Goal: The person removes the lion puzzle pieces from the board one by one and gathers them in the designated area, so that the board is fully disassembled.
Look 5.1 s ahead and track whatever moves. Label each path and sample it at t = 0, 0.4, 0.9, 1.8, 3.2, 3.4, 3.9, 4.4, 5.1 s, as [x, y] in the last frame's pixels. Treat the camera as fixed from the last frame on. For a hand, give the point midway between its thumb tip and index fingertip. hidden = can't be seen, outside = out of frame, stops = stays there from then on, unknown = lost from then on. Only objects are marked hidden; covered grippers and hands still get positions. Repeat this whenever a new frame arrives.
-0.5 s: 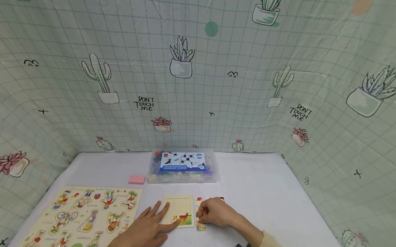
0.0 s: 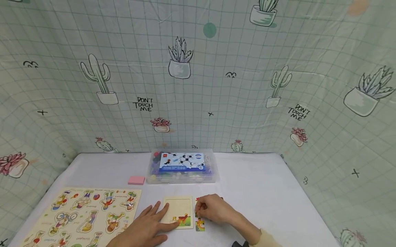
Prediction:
yellow and green lion puzzle edge piece: [176, 220] [176, 220] [177, 221] [176, 221] [174, 222] [175, 221] [197, 214] [212, 226] [211, 227]
left hand: [176, 229] [181, 227] [184, 231] [184, 231] unknown
right hand: [199, 213] [191, 212] [181, 214] [179, 217] [178, 218] [177, 216] [198, 209] [212, 221] [211, 222]

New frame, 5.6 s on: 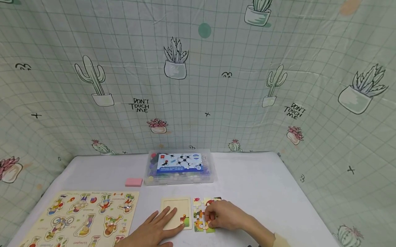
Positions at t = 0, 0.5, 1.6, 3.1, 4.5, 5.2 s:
green and red lion puzzle corner piece: [185, 221] [185, 221] [185, 221] [185, 223] [223, 225] [222, 225]
right hand: [210, 222] [209, 227] [204, 222] [186, 216] [223, 217] [221, 218]

